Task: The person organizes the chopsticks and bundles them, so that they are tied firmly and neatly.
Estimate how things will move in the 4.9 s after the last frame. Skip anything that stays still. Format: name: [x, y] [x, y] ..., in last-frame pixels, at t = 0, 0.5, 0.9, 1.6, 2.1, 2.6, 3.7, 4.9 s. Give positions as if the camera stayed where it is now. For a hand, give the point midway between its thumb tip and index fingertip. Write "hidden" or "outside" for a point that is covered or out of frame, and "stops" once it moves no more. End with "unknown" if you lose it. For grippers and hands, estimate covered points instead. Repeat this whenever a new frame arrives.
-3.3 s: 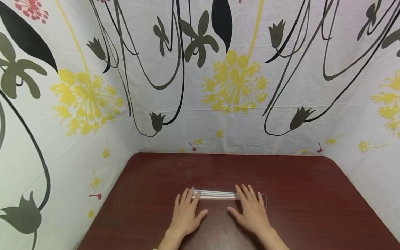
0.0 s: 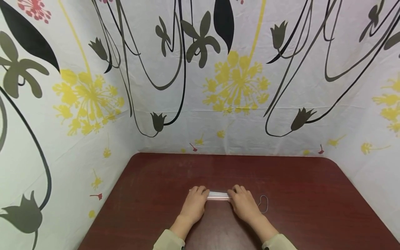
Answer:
bundle of pastel chopsticks: [217, 196] [217, 196] [217, 197] [217, 198] [216, 197] [217, 199] [216, 193] [210, 187]
left hand: [211, 195] [210, 197] [210, 198] [208, 201] [208, 203] [207, 202] [202, 190] [197, 181]
right hand: [232, 197] [231, 197] [231, 197] [232, 198] [233, 198] [233, 199] [232, 192] [229, 185]

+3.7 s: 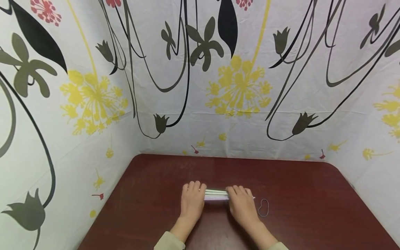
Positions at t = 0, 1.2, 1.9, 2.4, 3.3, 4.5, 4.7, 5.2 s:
bundle of pastel chopsticks: [217, 195] [212, 189] [208, 190] [207, 192] [209, 194] [216, 196] [213, 195] [210, 196]
left hand: [204, 191] [199, 183] [192, 185] [193, 185] [194, 189] [202, 187] [199, 188] [195, 190]
right hand: [233, 194] [231, 187] [260, 185] [265, 200] [273, 203] [255, 176] [259, 175] [253, 188]

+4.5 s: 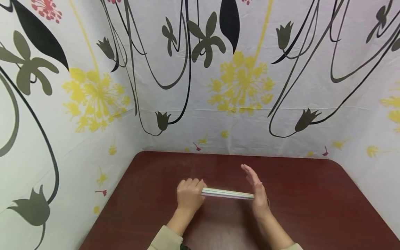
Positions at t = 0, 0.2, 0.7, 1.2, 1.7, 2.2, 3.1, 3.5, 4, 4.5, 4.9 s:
bundle of pastel chopsticks: [218, 193] [215, 192] [212, 194] [211, 195] [212, 196] [212, 197] [212, 194] [209, 189] [209, 189] [213, 190] [215, 191]
blue rubber band: hidden hidden hidden [262, 207] [264, 206] [265, 205] [246, 193] [241, 191] [240, 192] [239, 196] [239, 199]
left hand: [204, 185] [201, 185] [197, 187] [197, 189] [198, 190] [198, 190] [198, 186] [195, 184] [196, 185] [197, 185] [200, 184]
right hand: [257, 173] [261, 173] [255, 185] [265, 198] [272, 202] [269, 199] [250, 192] [246, 198] [242, 201] [233, 210] [231, 209]

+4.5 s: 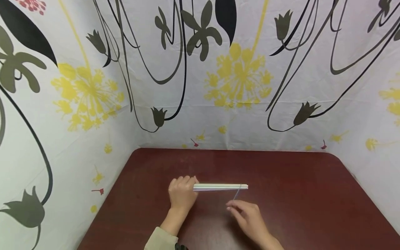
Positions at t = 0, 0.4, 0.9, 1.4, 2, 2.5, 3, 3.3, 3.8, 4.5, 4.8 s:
blue rubber band: [238, 192] [237, 195] [236, 194] [246, 196] [244, 196] [243, 198] [243, 198] [244, 198] [241, 197] [237, 191] [235, 191]
right hand: [231, 207] [229, 206] [231, 207] [246, 204] [245, 200] [243, 201] [250, 197] [248, 195] [242, 199] stops

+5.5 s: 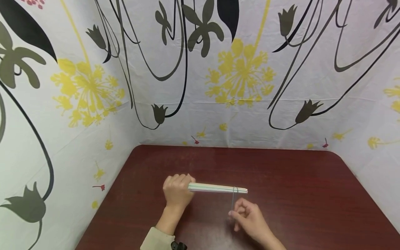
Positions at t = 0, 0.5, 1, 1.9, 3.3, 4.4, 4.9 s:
bundle of pastel chopsticks: [208, 187] [206, 185] [208, 188] [208, 190] [212, 194] stops
blue rubber band: [234, 195] [236, 190] [237, 190] [239, 192] [242, 199] [237, 196] [238, 196]
right hand: [235, 214] [235, 207] [238, 198] [246, 195] [242, 201] [244, 197] [246, 197]

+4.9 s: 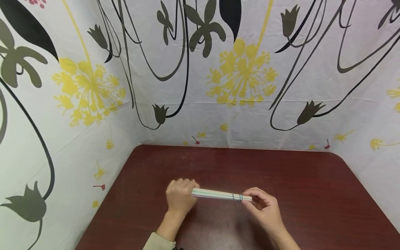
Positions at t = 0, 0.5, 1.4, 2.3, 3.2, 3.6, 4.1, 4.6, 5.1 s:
bundle of pastel chopsticks: [212, 194] [215, 196] [214, 195] [218, 187] [222, 189] [220, 188] [222, 190] [219, 190] [221, 193]
blue rubber band: [239, 197] [238, 199] [235, 197] [237, 190] [240, 190] [237, 189] [237, 192] [233, 191] [233, 194]
left hand: [195, 187] [198, 188] [198, 187] [201, 179] [205, 181] [203, 182] [205, 183] [203, 183] [205, 186]
right hand: [247, 199] [239, 200] [241, 200] [242, 192] [241, 191] [245, 192] [239, 193] [240, 193] [233, 194]

